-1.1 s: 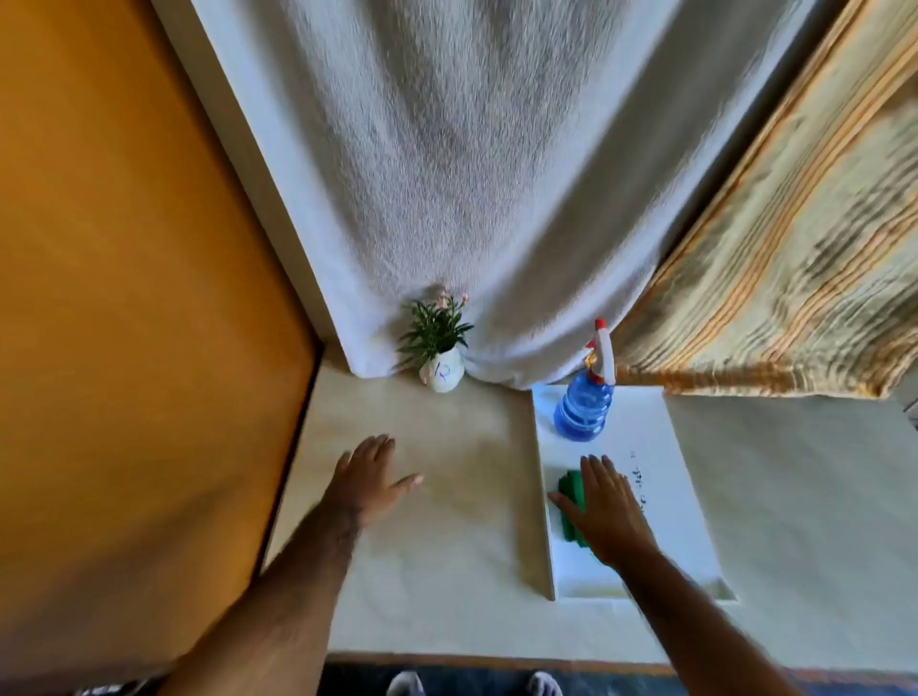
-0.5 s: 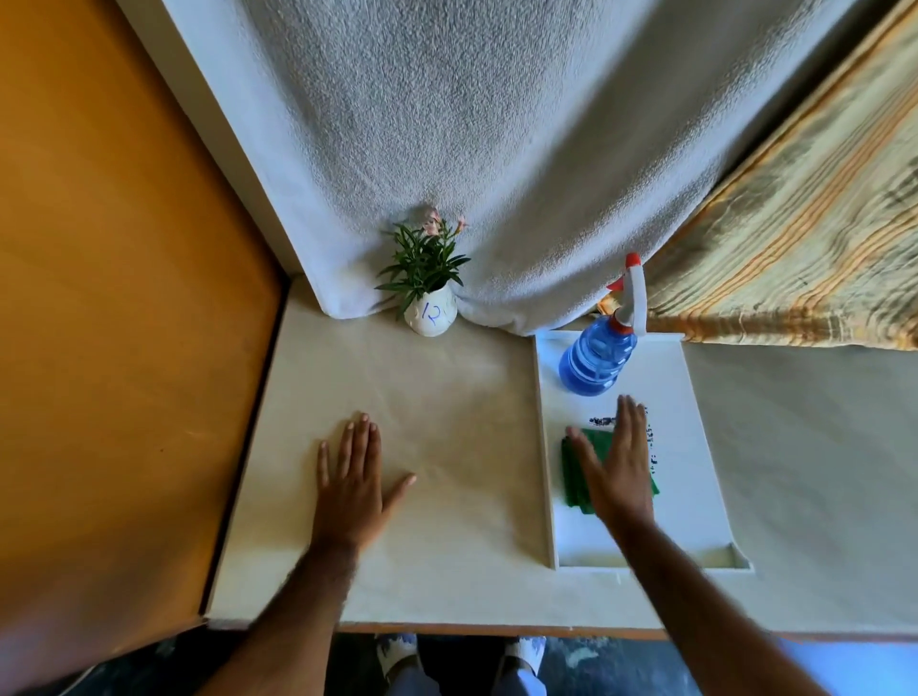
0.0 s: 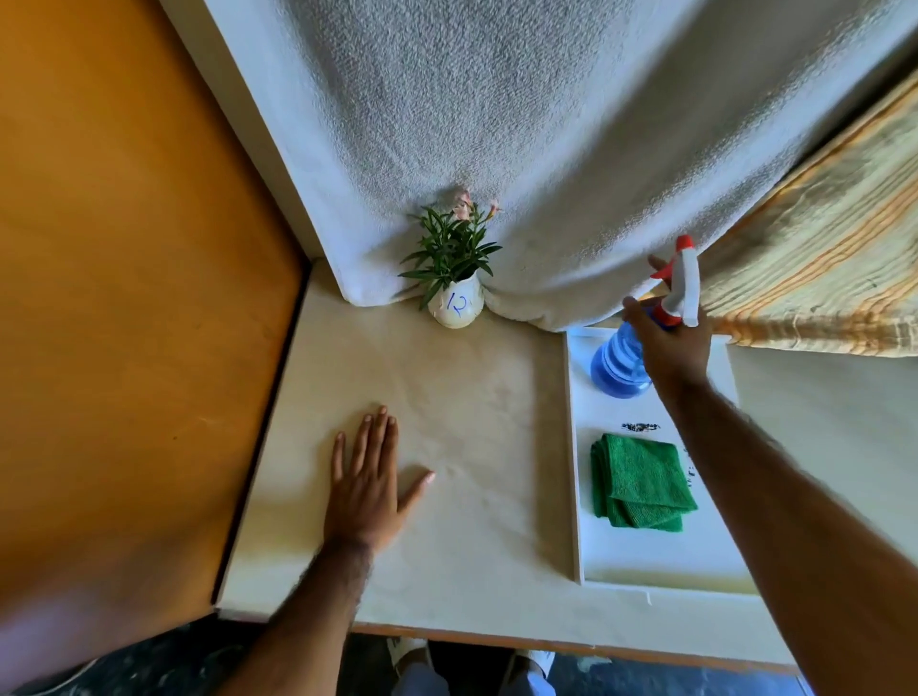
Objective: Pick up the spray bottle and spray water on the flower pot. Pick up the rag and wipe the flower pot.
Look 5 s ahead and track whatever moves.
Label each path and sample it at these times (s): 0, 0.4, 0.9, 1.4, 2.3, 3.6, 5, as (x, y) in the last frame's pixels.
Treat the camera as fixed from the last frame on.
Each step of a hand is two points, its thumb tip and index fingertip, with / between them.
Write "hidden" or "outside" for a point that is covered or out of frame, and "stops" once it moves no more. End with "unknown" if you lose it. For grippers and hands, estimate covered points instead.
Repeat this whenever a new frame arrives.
blue spray bottle: (635, 344) (603, 359) (500, 422) (502, 426) (628, 341) (640, 343) (640, 343)
folded green rag: (641, 481) (641, 481) (641, 481) (641, 481) (641, 481) (629, 477) (413, 342)
right hand: (629, 302)/(645, 281) (579, 311)/(579, 296) (470, 364)/(476, 369) (476, 367)/(474, 368) (639, 295)/(651, 272) (658, 507)/(635, 453) (444, 351)/(421, 336)

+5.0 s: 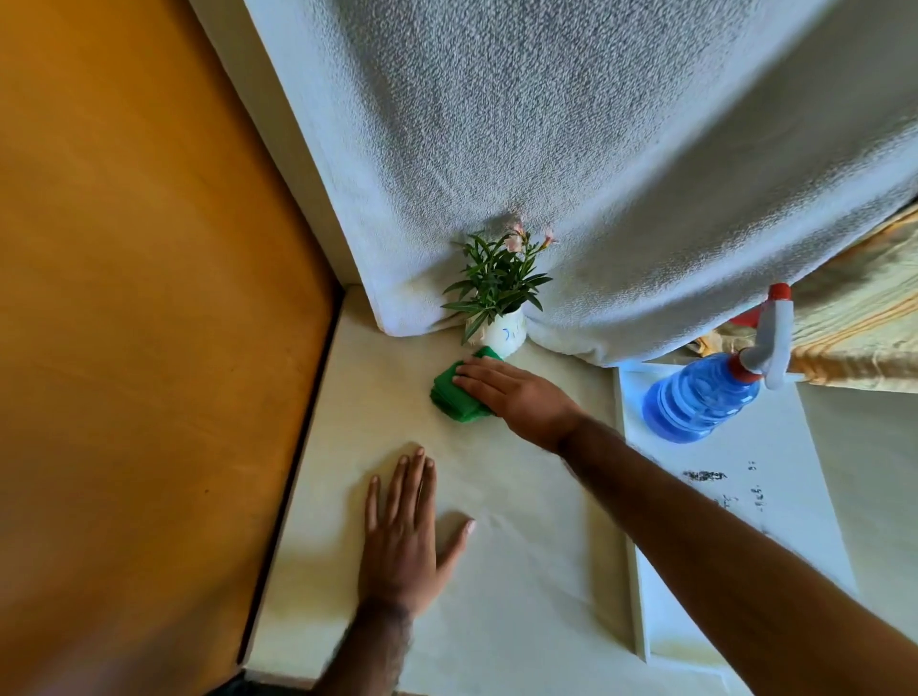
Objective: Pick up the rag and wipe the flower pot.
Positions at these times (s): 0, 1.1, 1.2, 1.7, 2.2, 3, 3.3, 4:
folded green rag: (463, 387) (494, 366) (498, 378) (489, 361) (493, 363) (494, 387) (498, 404) (697, 536)
right hand: (489, 390)/(464, 373) (521, 375)/(496, 352) (528, 385)/(499, 362) (514, 368)/(488, 349) (524, 370)/(495, 348) (520, 398)/(496, 376) (535, 411)/(502, 380) (720, 568)/(707, 509)

